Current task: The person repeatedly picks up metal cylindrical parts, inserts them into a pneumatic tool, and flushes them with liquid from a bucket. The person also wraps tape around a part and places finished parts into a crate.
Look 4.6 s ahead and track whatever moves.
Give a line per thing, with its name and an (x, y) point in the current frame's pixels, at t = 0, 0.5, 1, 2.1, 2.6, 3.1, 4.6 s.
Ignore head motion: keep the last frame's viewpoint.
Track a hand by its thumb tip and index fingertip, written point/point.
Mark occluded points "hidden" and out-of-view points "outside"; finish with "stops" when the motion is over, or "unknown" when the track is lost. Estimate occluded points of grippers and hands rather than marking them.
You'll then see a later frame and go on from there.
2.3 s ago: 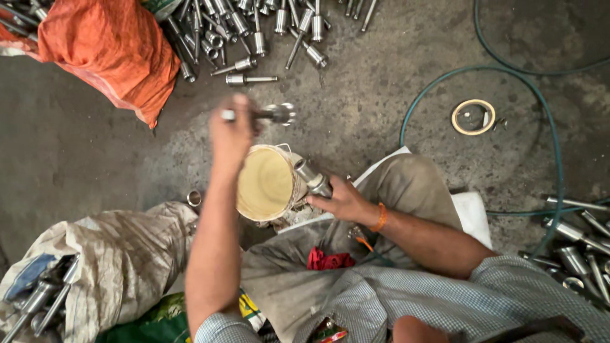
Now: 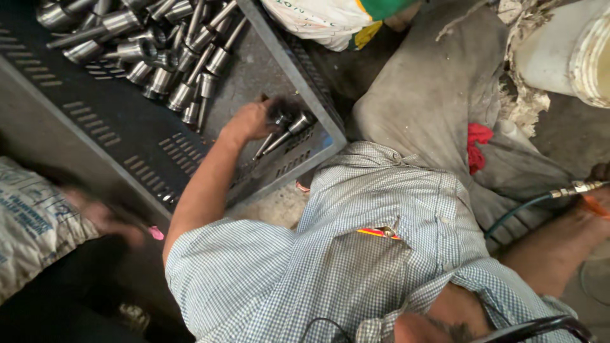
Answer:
pneumatic tool with orange valve and hose: hidden outside (571, 142) (541, 167) (521, 144) (532, 162) (579, 168)
steel cylindrical part with shaft: (278, 114) (228, 99) hidden outside (601, 98) (603, 112) outside
left hand: (275, 130)/(276, 97) (230, 107)/(207, 100) (271, 64)/(218, 36) outside outside outside outside

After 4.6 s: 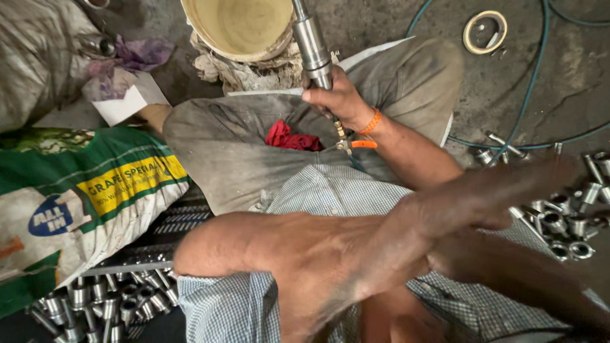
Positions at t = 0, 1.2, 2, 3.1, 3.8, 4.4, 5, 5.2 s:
pneumatic tool with orange valve and hose: (322, 78) (333, 62) (350, 108) (305, 73) (304, 74) (317, 46) (326, 26) (320, 20)
steel cylindrical part with shaft: (304, 24) outside (324, 48) (264, 37) (260, 33) (267, 22) (271, 12) (266, 9)
left hand: outside/(556, 241) (336, 111)/(329, 111) (339, 90)/(354, 93) (288, 60)/(323, 53) (265, 49)/(323, 48) (284, 47)/(322, 29) (301, 56)/(327, 31) (300, 55)/(323, 25)
right hand: (305, 96)/(308, 86) (311, 71)/(318, 62) (365, 109)/(360, 96) (323, 124)/(309, 80) (319, 121)/(312, 75) (345, 57)/(342, 44) (367, 10)/(326, 29) outside/(324, 20)

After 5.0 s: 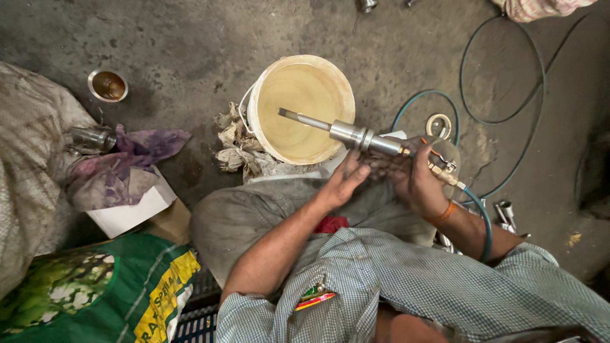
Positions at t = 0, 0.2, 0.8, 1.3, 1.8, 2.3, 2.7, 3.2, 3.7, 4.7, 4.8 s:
pneumatic tool with orange valve and hose: (383, 145) (380, 141) (363, 138) (355, 134) (352, 133) (370, 163) (356, 197) (380, 241) (344, 214) (334, 201) (339, 203)
steel cylindrical part with shaft: (326, 127) (325, 125) (309, 126) (306, 124) (305, 123) (318, 135) (314, 155) (371, 217) (368, 199) (297, 189) (309, 192)
left hand: (367, 169)/(374, 144) (368, 169)/(373, 140) (369, 168)/(376, 149) (368, 167)/(375, 149) (367, 167)/(370, 145) (328, 156)/(359, 153) (317, 161)/(340, 168) (384, 250)/(387, 226) (396, 205)/(378, 183) (320, 185)/(301, 165) (320, 196)/(300, 170)
right hand: (428, 143)/(378, 145) (427, 138)/(379, 139) (407, 135)/(370, 133) (390, 130)/(363, 129) (386, 131)/(361, 128) (407, 179)/(374, 161) (383, 214)/(381, 208) (379, 233)/(362, 209) (343, 235)/(341, 231) (331, 216)/(330, 186) (337, 222)/(330, 187)

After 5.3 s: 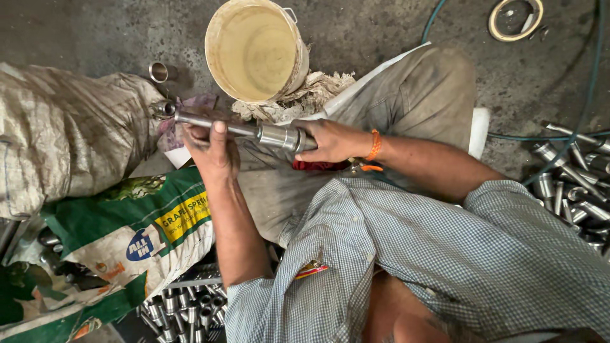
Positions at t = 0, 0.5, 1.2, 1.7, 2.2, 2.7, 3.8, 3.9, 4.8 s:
pneumatic tool with orange valve and hose: (306, 141) (307, 143) (305, 142) (307, 131) (315, 107) (313, 94) (314, 73) (315, 66) (339, 25)
steel cylindrical part with shaft: (248, 131) (247, 133) (248, 126) (245, 106) (256, 58) outside hidden hidden hidden
left hand: (221, 124)/(203, 111) (218, 117)/(202, 116) (205, 116)/(201, 110) (207, 84)/(196, 79) (202, 18)/(203, 16) outside (231, 203)/(221, 188) (223, 237)/(216, 223) (230, 280)/(209, 291)
right hand: (300, 160)/(291, 130) (300, 164)/(290, 132) (299, 162)/(288, 135) (300, 149)/(291, 118) (306, 126)/(297, 88) (310, 115)/(301, 83) (305, 92)/(299, 75) (306, 86)/(304, 73) (333, 48)/(340, 41)

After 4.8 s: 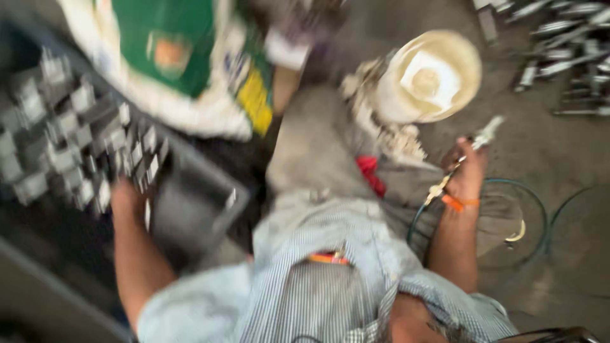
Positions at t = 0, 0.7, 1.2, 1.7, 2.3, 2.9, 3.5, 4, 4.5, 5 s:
pneumatic tool with orange valve and hose: (481, 139) (486, 140) (471, 142) (473, 135) (402, 141) (403, 169) (385, 164) (407, 154) (404, 139) (403, 143)
steel cylindrical part with shaft: hidden hidden hidden hidden (388, 85) (416, 123) (377, 126) (415, 109) (409, 98) (413, 99)
left hand: (163, 182)/(127, 167) (169, 197)/(145, 194) (188, 151)/(160, 136) (222, 101)/(206, 90) (408, 93)/(417, 94) (438, 163)/(451, 121) (383, 66)/(410, 45) (398, 86)/(416, 51) (400, 73)/(416, 61) (447, 84)/(448, 74)
right hand: (460, 144)/(468, 146) (469, 134)/(470, 146) (453, 139)/(454, 146) (454, 138)/(454, 140) (391, 149)/(412, 122) (395, 189)/(386, 162) (376, 176)/(379, 154) (389, 165)/(402, 141) (392, 147)/(409, 128) (387, 149)/(402, 133)

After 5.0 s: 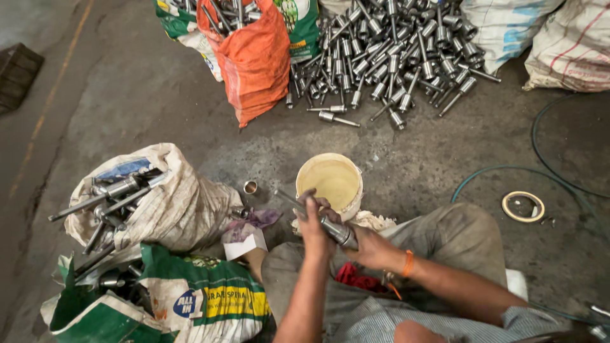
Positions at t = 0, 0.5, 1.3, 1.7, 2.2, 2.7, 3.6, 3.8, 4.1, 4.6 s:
pneumatic tool with orange valve and hose: (350, 240) (349, 250) (352, 243) (391, 203) (395, 206) (412, 249) (385, 246) (387, 251) (382, 247) (371, 238)
steel cylindrical part with shaft: (316, 216) (318, 222) (320, 212) (388, 164) (397, 165) (387, 204) (354, 210) (353, 217) (350, 217) (340, 215)
left hand: (308, 203)/(318, 188) (323, 208)/(327, 188) (336, 207)/(329, 194) (403, 281)/(400, 255) (392, 241)/(387, 241) (390, 241)/(401, 232) (382, 231)/(392, 228) (384, 237)/(394, 232) (377, 233)/(390, 231) (352, 228)/(375, 226)
right hand: (343, 255)/(342, 234) (344, 266)/(341, 257) (344, 261)/(343, 251) (377, 207)/(377, 206) (379, 208)/(384, 204) (403, 262)/(402, 255) (394, 278)/(390, 243) (399, 283)/(390, 248) (396, 277)/(384, 251) (387, 276)/(375, 246)

